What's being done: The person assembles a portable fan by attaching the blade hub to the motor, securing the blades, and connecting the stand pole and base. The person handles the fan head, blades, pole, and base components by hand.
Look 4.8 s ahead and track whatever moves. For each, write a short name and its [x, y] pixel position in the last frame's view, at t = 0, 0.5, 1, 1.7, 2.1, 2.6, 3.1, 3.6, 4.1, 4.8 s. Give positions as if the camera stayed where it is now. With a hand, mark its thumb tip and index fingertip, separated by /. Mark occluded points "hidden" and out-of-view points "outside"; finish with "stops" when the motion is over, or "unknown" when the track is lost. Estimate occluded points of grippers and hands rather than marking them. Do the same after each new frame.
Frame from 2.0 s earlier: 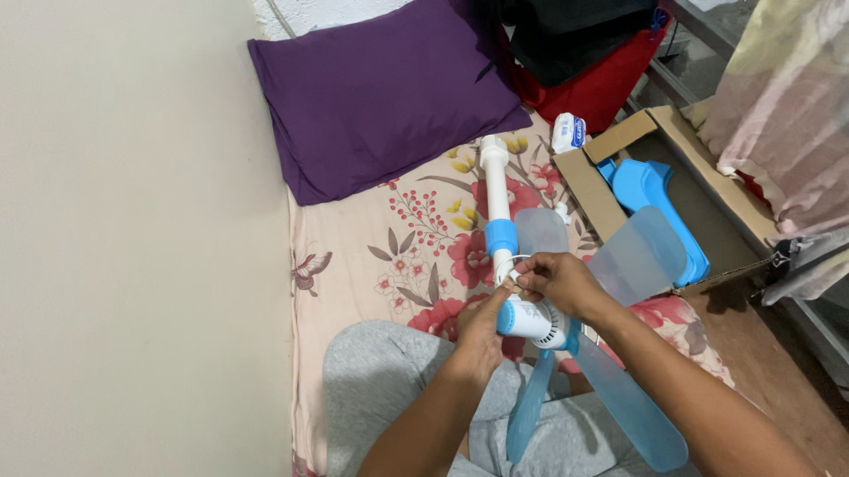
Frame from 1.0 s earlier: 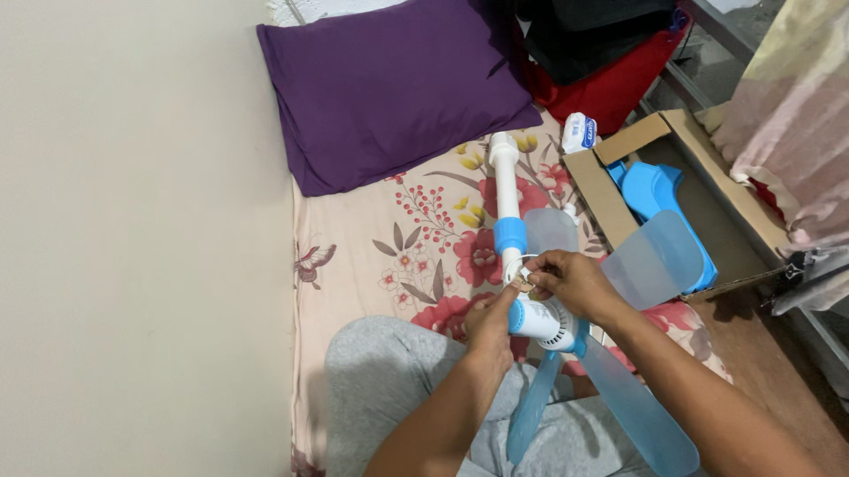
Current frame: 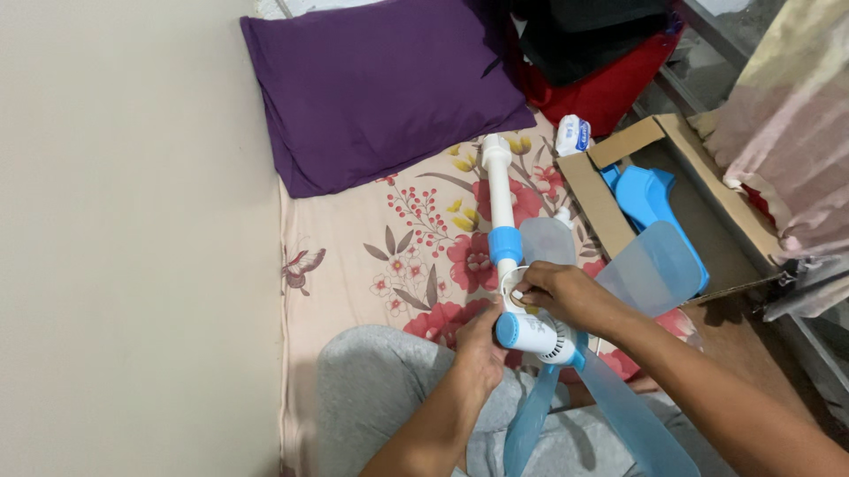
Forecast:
fan head with blue blades and cord: [547, 339] [556, 336] [541, 352] [545, 354] [544, 355] [556, 365] [567, 374] [588, 388] [628, 345] [695, 77]
white stand pole with blue collar: [504, 235] [511, 234] [511, 235] [515, 238] [516, 240] [527, 248] [534, 252] [541, 268] [554, 239] [571, 171]
left hand: [494, 301]/[503, 300] [514, 294]/[525, 295] [519, 296]/[520, 303] [515, 300]/[510, 312] [505, 306]/[509, 313] [522, 311]/[536, 315] [534, 318]/[550, 326] [556, 331]/[569, 334] [543, 316]/[563, 255] [600, 154]/[592, 126]
right hand: [526, 301]/[523, 290] [530, 292]/[528, 285] [541, 292]/[540, 308] [545, 313]/[538, 305] [540, 310]/[541, 307] [558, 317]/[562, 317] [569, 326]/[575, 335] [578, 377]/[591, 314] [617, 350]/[610, 288] outside

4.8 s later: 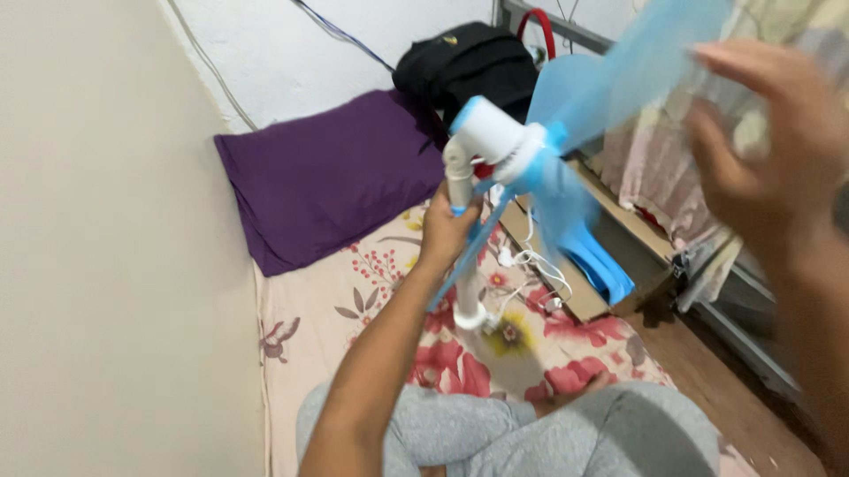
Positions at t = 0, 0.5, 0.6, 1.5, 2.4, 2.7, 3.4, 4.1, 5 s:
fan head with blue blades and cord: [517, 148] [465, 144] [457, 149] [478, 147] [467, 118] [456, 131] [453, 148] [462, 150] [476, 147]
white stand pole with blue collar: [463, 219] [474, 274] [471, 280] [481, 297] [480, 279] [481, 306] [479, 334] [483, 349] [488, 337]
left hand: [478, 204]/[468, 187] [437, 224]/[443, 217] [430, 223]/[436, 218] [480, 227]/[496, 245] [502, 213]/[490, 200] [501, 224]/[475, 213] [505, 241]/[474, 225] [512, 243]/[481, 225] [517, 247]/[493, 219]
right hand: [701, 102]/[705, 67] [492, 289]/[490, 259] [467, 302]/[474, 272] [519, 178]/[507, 178] [511, 156]/[506, 163] [495, 179]/[496, 176] [484, 202]/[488, 195] [504, 208]/[500, 195] [501, 214]/[492, 197]

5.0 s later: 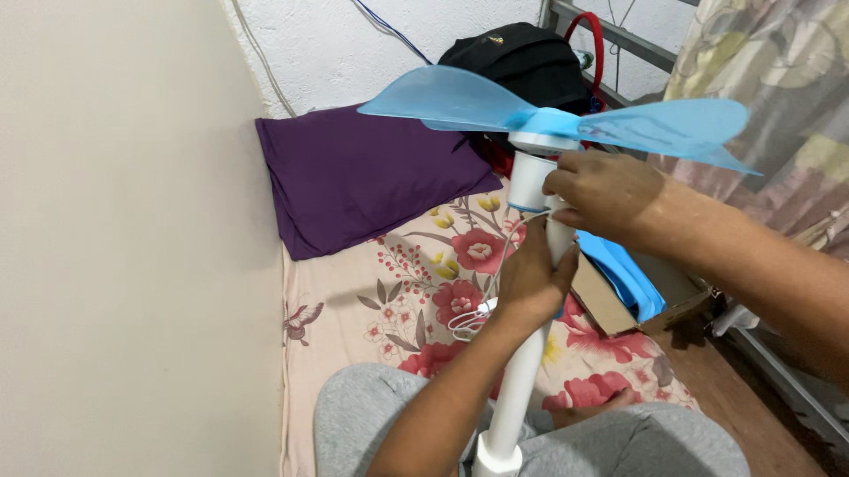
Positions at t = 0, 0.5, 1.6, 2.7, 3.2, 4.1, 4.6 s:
fan head with blue blades and cord: [543, 139] [529, 144] [455, 275] stops
white stand pole with blue collar: [533, 338] [528, 350] [497, 243] [566, 247] [604, 258] [530, 249] [480, 246]
left hand: [575, 248]/[550, 216] [566, 247]/[537, 218] [513, 190]/[491, 158] [561, 300]/[536, 275] [603, 330]/[594, 317] [534, 292]/[510, 265] [490, 302]/[472, 286]
right hand: [563, 211]/[555, 192] [551, 206]/[557, 198] [555, 350]/[558, 352] [590, 179]/[576, 191] [637, 156]/[626, 177] [528, 197]/[522, 200] [468, 187]/[475, 193]

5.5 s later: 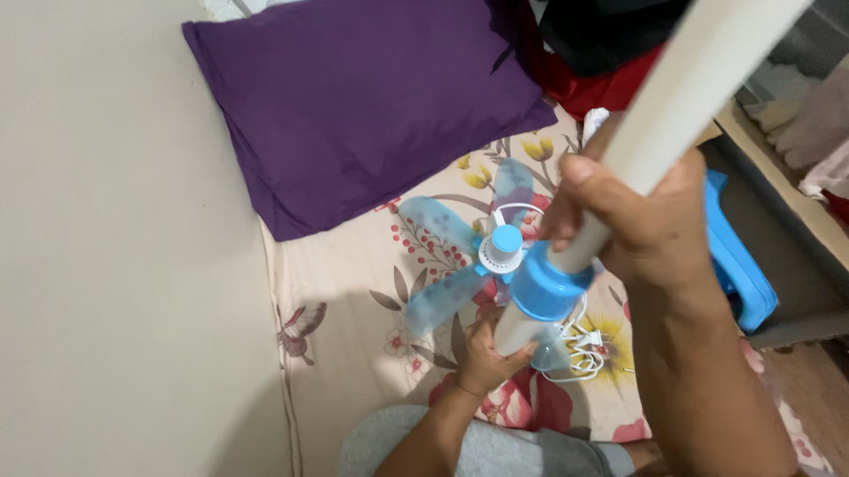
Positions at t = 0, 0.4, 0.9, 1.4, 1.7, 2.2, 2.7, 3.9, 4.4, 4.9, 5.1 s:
fan head with blue blades and cord: [501, 252] [501, 252] [513, 231] [498, 224] [502, 229] stops
white stand pole with blue collar: [549, 282] [534, 278] [481, 285] [463, 286] [436, 285] [461, 288] [520, 278] [771, 364] [787, 355] [830, 368] outside
small metal bolt: [648, 382] [648, 382] [648, 382] [648, 382] [595, 360] [519, 328] [539, 336] hidden hidden [563, 382] [563, 382]
left hand: [532, 342]/[508, 310] [531, 340]/[511, 310] [508, 344]/[489, 311] [507, 347]/[486, 324] [492, 351]/[479, 332] [504, 363]/[483, 332] [540, 363]/[514, 333] [669, 377]/[634, 325] [679, 382]/[644, 334] [712, 418]/[680, 370] [727, 438]/[695, 380]
right hand: [559, 163]/[563, 177] [529, 271]/[536, 249] [534, 246]/[539, 244] [559, 253]/[563, 231] [615, 371]/[616, 357] [537, 316]/[540, 313] [544, 321]/[548, 309] outside outside outside outside

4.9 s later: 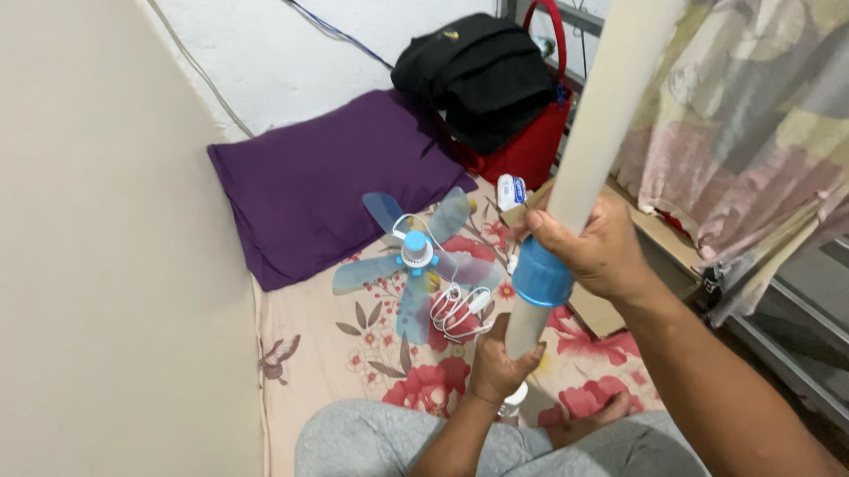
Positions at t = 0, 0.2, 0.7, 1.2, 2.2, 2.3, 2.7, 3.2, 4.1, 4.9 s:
white stand pole with blue collar: [545, 272] [553, 267] [577, 237] [496, 186] [393, 164] [401, 157] [364, 165] [331, 222] [328, 213] [323, 188]
curved blue base leg: [620, 275] [620, 275] [620, 275] [597, 252] [538, 314] [532, 322] [534, 340] [532, 352] [529, 359] [539, 354]
left hand: [544, 344]/[529, 322] [548, 350]/[534, 324] [555, 371]/[552, 342] [513, 335]/[500, 309] [457, 286]/[428, 267] [454, 286]/[424, 264] [446, 301]/[417, 282] [451, 327]/[416, 305] [453, 324]/[419, 309] [447, 315]/[420, 304]
right hand: [533, 218]/[530, 222] [538, 201]/[543, 216] [575, 126]/[577, 133] [596, 266]/[609, 247] [539, 344]/[545, 323] [538, 350]/[543, 322] [523, 359]/[531, 322] [527, 371]/[526, 347] [523, 376]/[515, 346] [520, 362]/[523, 339]

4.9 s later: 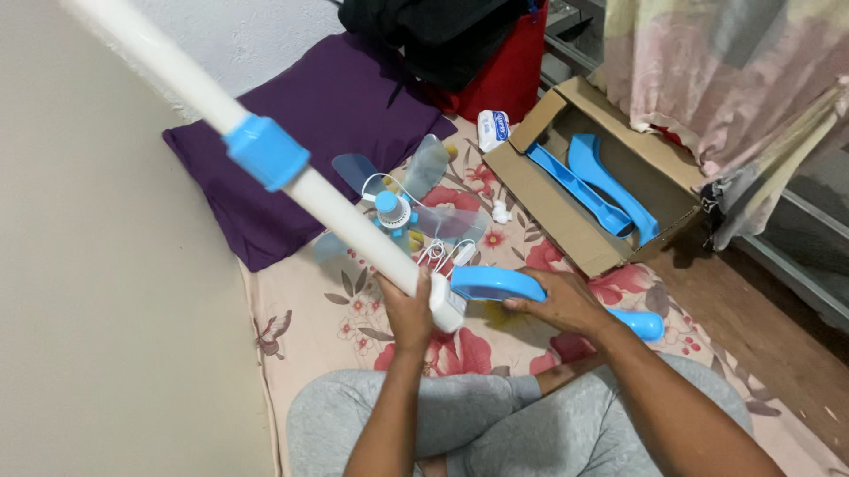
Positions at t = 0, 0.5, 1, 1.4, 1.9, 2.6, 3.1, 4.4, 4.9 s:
white stand pole with blue collar: [268, 152] [233, 111] [210, 107] [177, 119] [254, 151] [272, 107] [128, 254] [235, 250] [251, 166]
curved blue base leg: [541, 291] [540, 288] [542, 288] [543, 287] [533, 293] [524, 298] [538, 296] [536, 303] [532, 300]
left hand: [427, 269]/[399, 260] [421, 247]/[384, 232] [420, 243]/[388, 232] [416, 242]/[380, 231] [435, 262]/[413, 250] [433, 257]/[417, 245] [406, 240]/[396, 236] [439, 255]/[428, 250] [449, 237]/[440, 233]
right hand: [510, 306]/[513, 282] [506, 305]/[510, 284] [507, 306]/[511, 285] [509, 306]/[506, 280] [502, 312]/[500, 284] [493, 314]/[492, 289] [512, 307]/[505, 265] [504, 318]/[496, 267] [498, 309]/[495, 262]

